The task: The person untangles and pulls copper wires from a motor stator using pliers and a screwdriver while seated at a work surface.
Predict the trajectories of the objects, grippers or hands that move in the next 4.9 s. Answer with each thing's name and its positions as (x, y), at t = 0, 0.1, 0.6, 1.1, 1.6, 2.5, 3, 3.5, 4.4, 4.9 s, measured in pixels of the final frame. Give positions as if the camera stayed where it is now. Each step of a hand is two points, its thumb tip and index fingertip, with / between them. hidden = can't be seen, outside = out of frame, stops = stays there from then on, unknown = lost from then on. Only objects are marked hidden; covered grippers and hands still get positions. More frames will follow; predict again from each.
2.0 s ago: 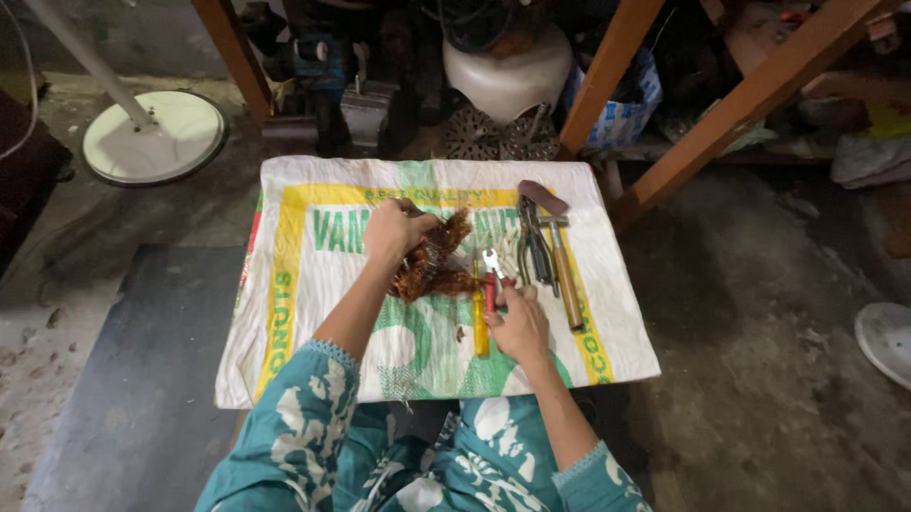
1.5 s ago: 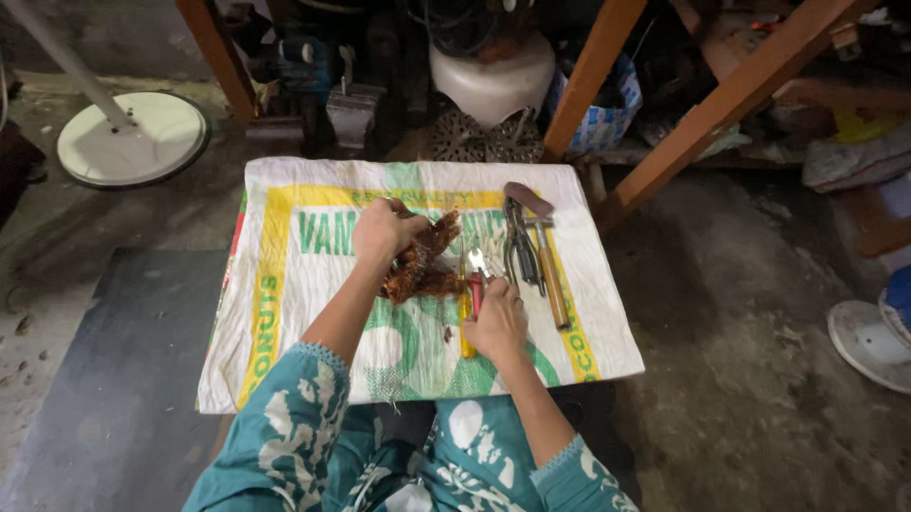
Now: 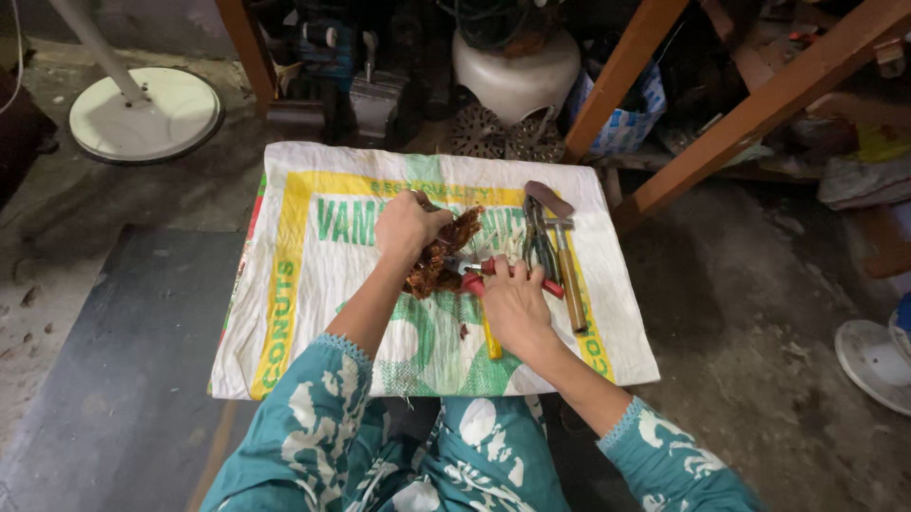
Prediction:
red-handled cutting pliers: (494, 276) (495, 277) (494, 276) (491, 279) (493, 281) (481, 291) (484, 290) (483, 280) (484, 281) (479, 287)

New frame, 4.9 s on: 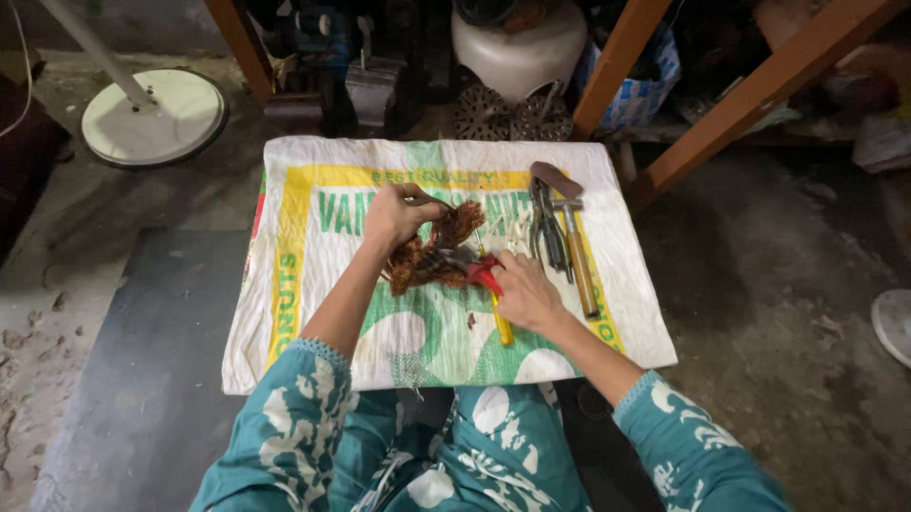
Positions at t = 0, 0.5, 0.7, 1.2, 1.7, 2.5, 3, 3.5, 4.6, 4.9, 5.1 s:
motor stator with copper wires: (430, 245) (423, 242) (423, 241) (427, 241) (434, 245) (441, 236) (442, 227) stops
red-handled cutting pliers: (484, 272) (490, 269) (499, 272) (520, 281) (517, 272) (513, 279) stops
yellow-handled screwdriver: (498, 307) (498, 307) (498, 307) (498, 307) (498, 307) (527, 290) (493, 292) (487, 320) (502, 273) (495, 270) (495, 271)
left hand: (440, 211)/(430, 205) (427, 209)/(421, 201) (425, 206)/(413, 201) (431, 205)/(415, 203) (438, 210)/(425, 202) (458, 195)/(436, 193) (452, 184)/(430, 183) (462, 193)/(441, 188) stops
right hand: (501, 292)/(497, 280) (507, 286)/(485, 277) (516, 288)/(492, 266) (534, 305)/(531, 300) (507, 302)/(534, 286) (486, 300)/(495, 280) (473, 313)/(485, 299) (519, 330)/(520, 314) (529, 286)/(511, 274) (524, 284)/(509, 274) (521, 285)/(506, 272)

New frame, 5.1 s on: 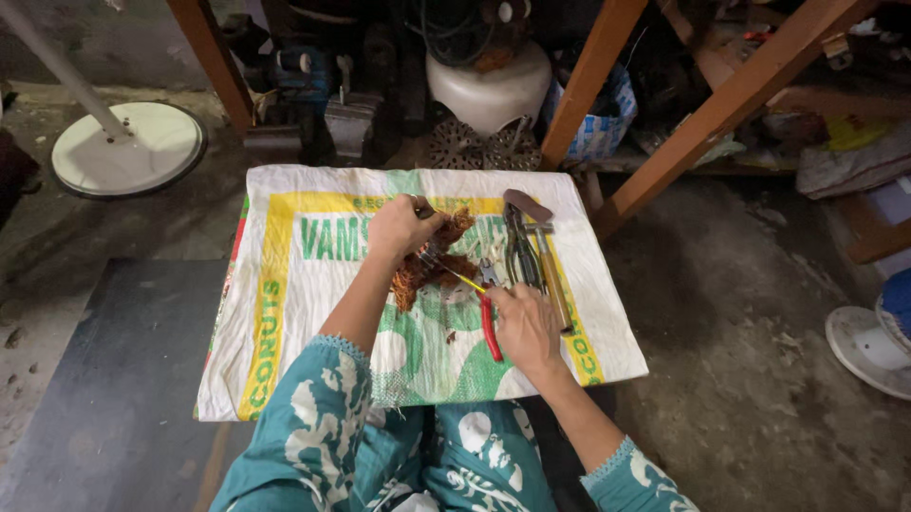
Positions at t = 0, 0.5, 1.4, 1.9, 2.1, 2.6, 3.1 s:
yellow-handled screwdriver: (480, 289) (485, 293) (474, 286) (475, 318) (471, 324) (471, 339) (471, 339)
right hand: (504, 306)/(490, 295) (500, 310)/(493, 290) (490, 306)/(483, 297) (488, 336)/(473, 319) (487, 339)/(484, 334) (472, 320)/(505, 294) (505, 317)/(509, 310)

